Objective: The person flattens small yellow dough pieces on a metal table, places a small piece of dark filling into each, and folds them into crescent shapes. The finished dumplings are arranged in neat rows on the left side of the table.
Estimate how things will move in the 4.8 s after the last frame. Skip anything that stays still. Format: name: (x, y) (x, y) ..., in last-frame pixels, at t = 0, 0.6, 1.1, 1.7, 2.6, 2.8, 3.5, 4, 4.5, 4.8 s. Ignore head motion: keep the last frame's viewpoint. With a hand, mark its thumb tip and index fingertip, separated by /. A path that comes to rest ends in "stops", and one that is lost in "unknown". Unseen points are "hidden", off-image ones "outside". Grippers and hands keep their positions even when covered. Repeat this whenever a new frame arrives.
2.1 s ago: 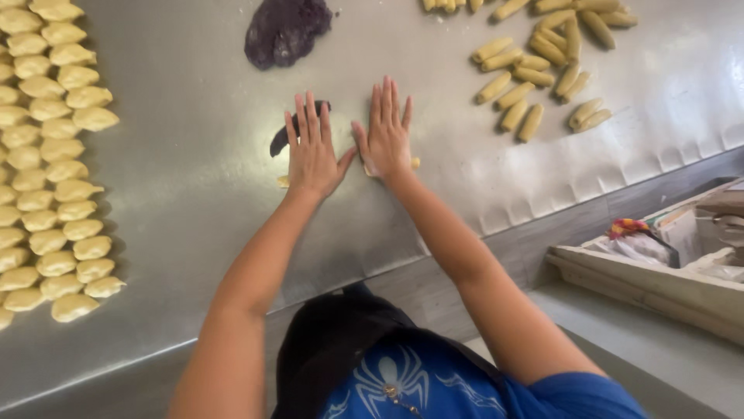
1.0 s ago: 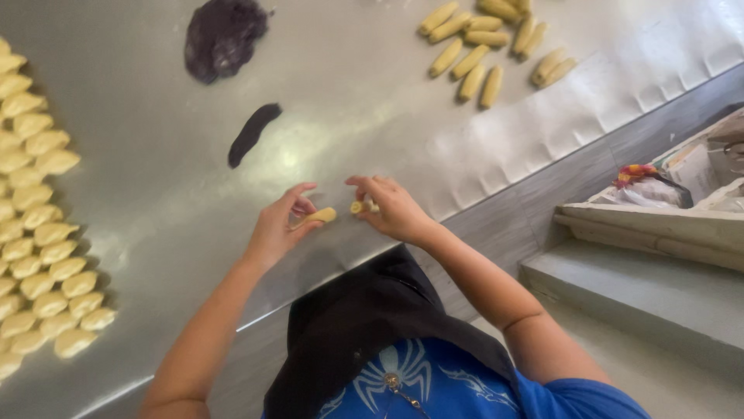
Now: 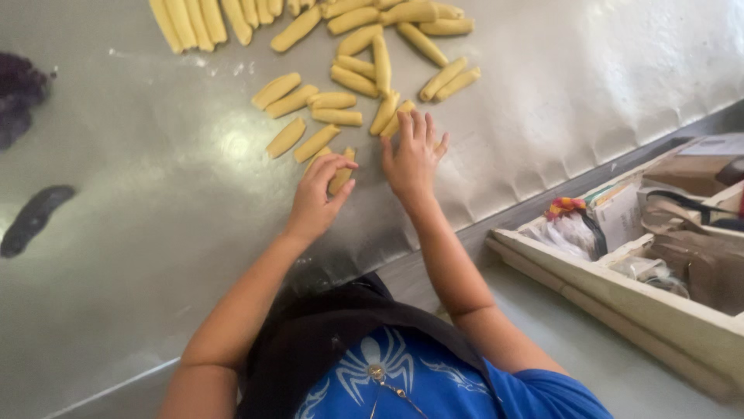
dark purple filling strip: (35, 218) (35, 218) (35, 218) (35, 218) (35, 218) (35, 218) (35, 218) (35, 218) (35, 218) (29, 197)
yellow dough piece: hidden hidden hidden outside (119, 256) (116, 266) (114, 255) (120, 260) (106, 269) (106, 269)
yellow dough piece: hidden hidden hidden (49, 238) (271, 197) (265, 210) (242, 211) (213, 228) (178, 247) (178, 247)
left hand: (352, 184)/(352, 168) (119, 253)/(107, 242) outside (18, 280)/outside (162, 243)/(167, 234) (163, 236)/(164, 227) (159, 171)/(168, 157) (192, 171)/(182, 145) (160, 176)/(138, 161) (165, 169)/(142, 157)
right hand: (386, 140)/(402, 114) (158, 248)/(137, 243) outside (81, 241)/(68, 225) (291, 195)/(298, 191) (269, 176)/(278, 155) (245, 141)/(241, 148) (221, 149)/(228, 139) (213, 165)/(210, 129) (171, 170)/(150, 147)

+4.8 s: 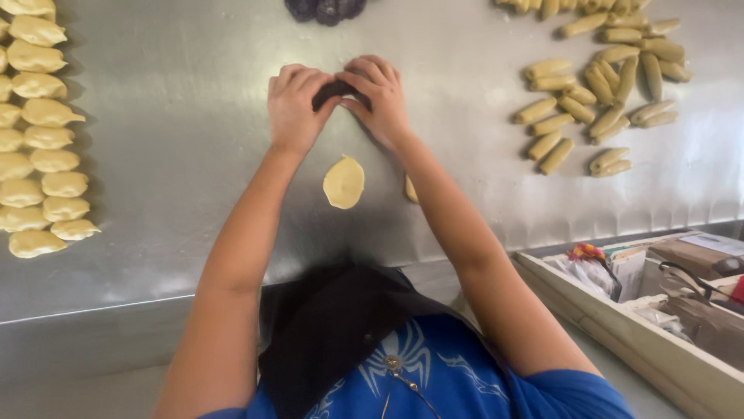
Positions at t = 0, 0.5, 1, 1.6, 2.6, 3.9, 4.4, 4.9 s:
dark purple filling strip: (335, 90) (319, 87) (280, 97) stops
yellow dough piece: (344, 183) (344, 183) (344, 183) (344, 183) (323, 201) hidden (290, 231) (314, 134)
yellow dough piece: (412, 186) (412, 186) (412, 186) (412, 186) (394, 196) hidden (386, 231) (392, 139)
small dark filling piece: hidden hidden (365, 137) (311, 170) hidden hidden hidden hidden
small dark filling piece: hidden (373, 104) (378, 138) (394, 167) (392, 180) hidden hidden hidden
left hand: (339, 101)/(331, 82) (327, 100)/(332, 76) (365, 140)/(362, 128) (314, 175)/(311, 163) (337, 159)/(340, 136) (343, 175)/(332, 178) (331, 248)/(317, 202) (370, 112)/(339, 63)
right hand: (341, 104)/(339, 75) (369, 112)/(368, 94) (369, 145)/(373, 126) (395, 174)/(400, 161) (380, 138)/(369, 123) (367, 166)/(382, 178) (351, 243)/(381, 199) (356, 97)/(380, 57)

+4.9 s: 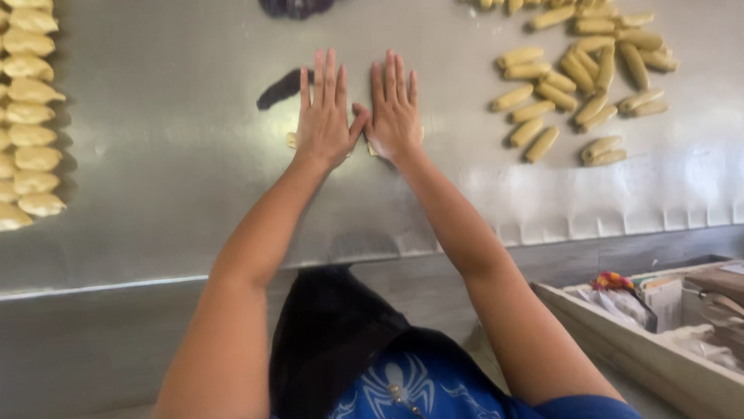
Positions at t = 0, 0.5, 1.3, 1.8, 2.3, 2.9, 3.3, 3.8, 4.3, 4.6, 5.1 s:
yellow dough piece: (314, 142) (311, 135) (338, 138) (383, 206) hidden hidden hidden hidden hidden hidden hidden
yellow dough piece: (393, 143) (388, 138) (403, 138) (400, 218) (582, 203) (592, 203) (589, 206) (630, 118) (639, 27) stops
pair of yellow dough rolls: (603, 151) (603, 151) (603, 151) (603, 151) (603, 151) (545, 190) (548, 195) (586, 79) (598, 33) stops
pair of yellow dough rolls: hidden hidden hidden hidden hidden hidden hidden hidden (534, 101) (518, 104) (509, 94)
left hand: (370, 119)/(337, 72) (350, 104)/(335, 64) (380, 94)/(364, 46) (364, 210)/(358, 166) (511, 234)/(524, 204) (511, 206)/(529, 187) (527, 206)/(523, 190) (560, 95)/(551, 78) (520, 94)/(526, 74) (510, 116)/(520, 86) (501, 69)/(507, 61)
right hand: (356, 105)/(378, 65) (357, 91)/(383, 58) (384, 82)/(413, 48) (395, 227)/(398, 196) (563, 207)/(578, 189) (566, 205)/(583, 193) (564, 207)/(578, 193) (610, 124)/(624, 105) (526, 108)/(535, 80) (515, 121)/(518, 93) (528, 115)/(527, 97)

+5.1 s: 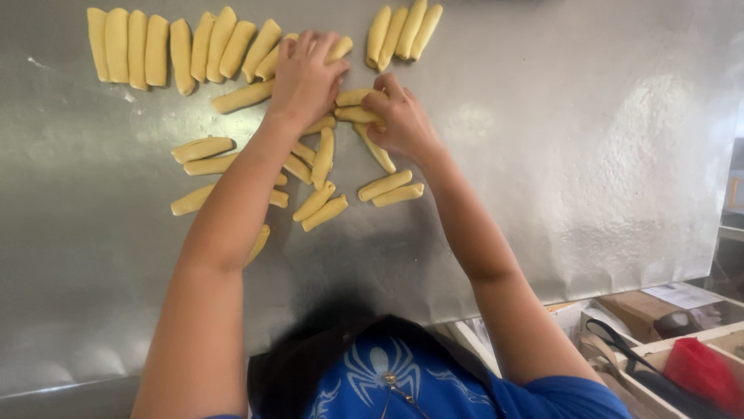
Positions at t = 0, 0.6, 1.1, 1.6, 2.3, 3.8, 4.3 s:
pair of yellow dough rolls: (358, 106) (375, 68) (352, 41) (368, 47) stops
left hand: (338, 79)/(343, 71) (340, 73)/(345, 46) (309, 71)/(307, 49) (264, 107)/(250, 84) (464, 74)/(449, 61) (429, 113)/(409, 107) (410, 108)/(407, 94)
right hand: (373, 128)/(367, 109) (379, 79)/(381, 67) (337, 96)/(337, 64) (322, 119)/(328, 92) (519, 87)/(530, 70) (458, 104)/(486, 103) (426, 125)/(435, 115)

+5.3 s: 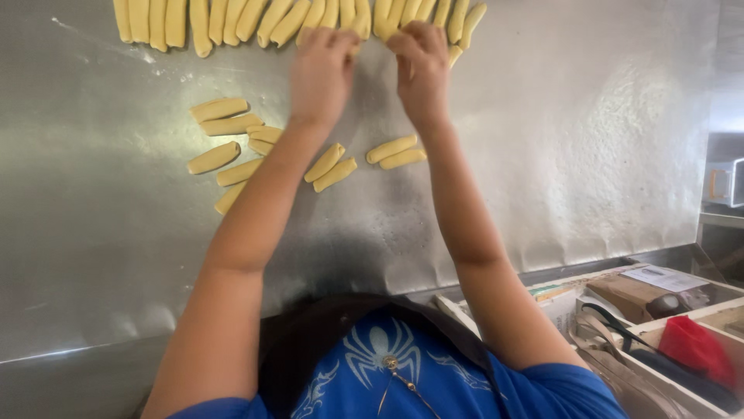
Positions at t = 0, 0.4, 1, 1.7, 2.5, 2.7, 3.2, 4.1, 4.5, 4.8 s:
yellow dough roll: (392, 148) (392, 148) (392, 148) (392, 148) (392, 148) (392, 148) (392, 148) (429, 137) (482, 104) (467, 84)
yellow dough roll: (402, 158) (402, 158) (402, 158) (402, 158) (402, 158) (402, 158) (402, 158) (454, 146) (541, 108) (547, 103)
pair of yellow dough rolls: (330, 169) (330, 169) (340, 143) (342, 72) hidden hidden hidden hidden hidden hidden
pair of yellow dough rolls: (226, 116) (226, 116) (226, 116) (246, 125) (320, 89) stops
pair of yellow dough rolls: (227, 164) (227, 164) (227, 164) (227, 164) (282, 165) (302, 151) (282, 145) (246, 98) stops
pair of yellow dough rolls: (234, 199) (234, 199) (234, 199) (234, 199) (234, 199) (304, 202) (314, 175) (278, 102) stops
left hand: (348, 64)/(355, 46) (311, 123)/(319, 102) (300, 152)/(303, 136) (247, 129)/(240, 97) (301, 169)/(293, 150) (310, 154)/(301, 147) (292, 160)/(281, 143) (414, 148)/(415, 126) (455, 137)/(465, 104) (443, 150)/(449, 127)
right hand: (401, 57)/(393, 47) (362, 131)/(338, 115) (344, 161)/(346, 131) (275, 148)/(261, 115) (322, 143)/(316, 123) (343, 208)/(307, 199) (333, 193)/(320, 172) (421, 152)/(440, 137) (469, 105)/(500, 95) (460, 103)/(480, 95)

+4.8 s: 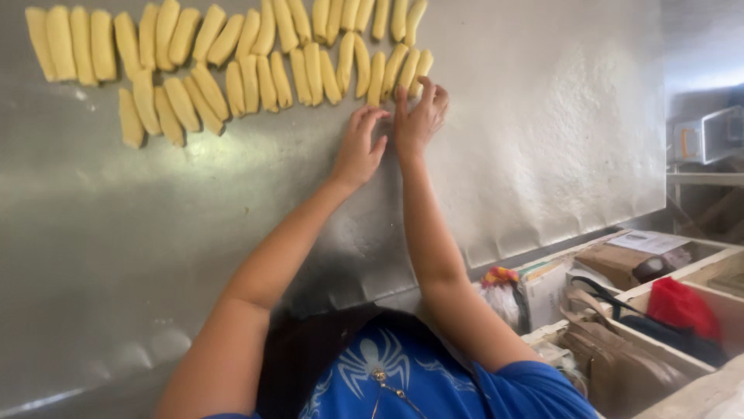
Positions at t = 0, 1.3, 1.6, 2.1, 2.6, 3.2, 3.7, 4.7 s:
yellow dough piece: hidden hidden hidden outside (127, 203) (88, 210) (104, 245) (107, 223)
yellow dough piece: hidden hidden hidden (16, 138) (211, 181) (240, 185) hidden hidden
left hand: (384, 139)/(386, 114) outside outside outside (120, 208)/(114, 194) (104, 243)/(107, 227) (154, 204)/(122, 175) (153, 190)/(124, 164)
right hand: (403, 91)/(423, 81) outside outside (26, 150)/(26, 130) (223, 187)/(223, 172) (246, 211)/(244, 204) (183, 204)/(192, 164) (204, 178)/(209, 146)

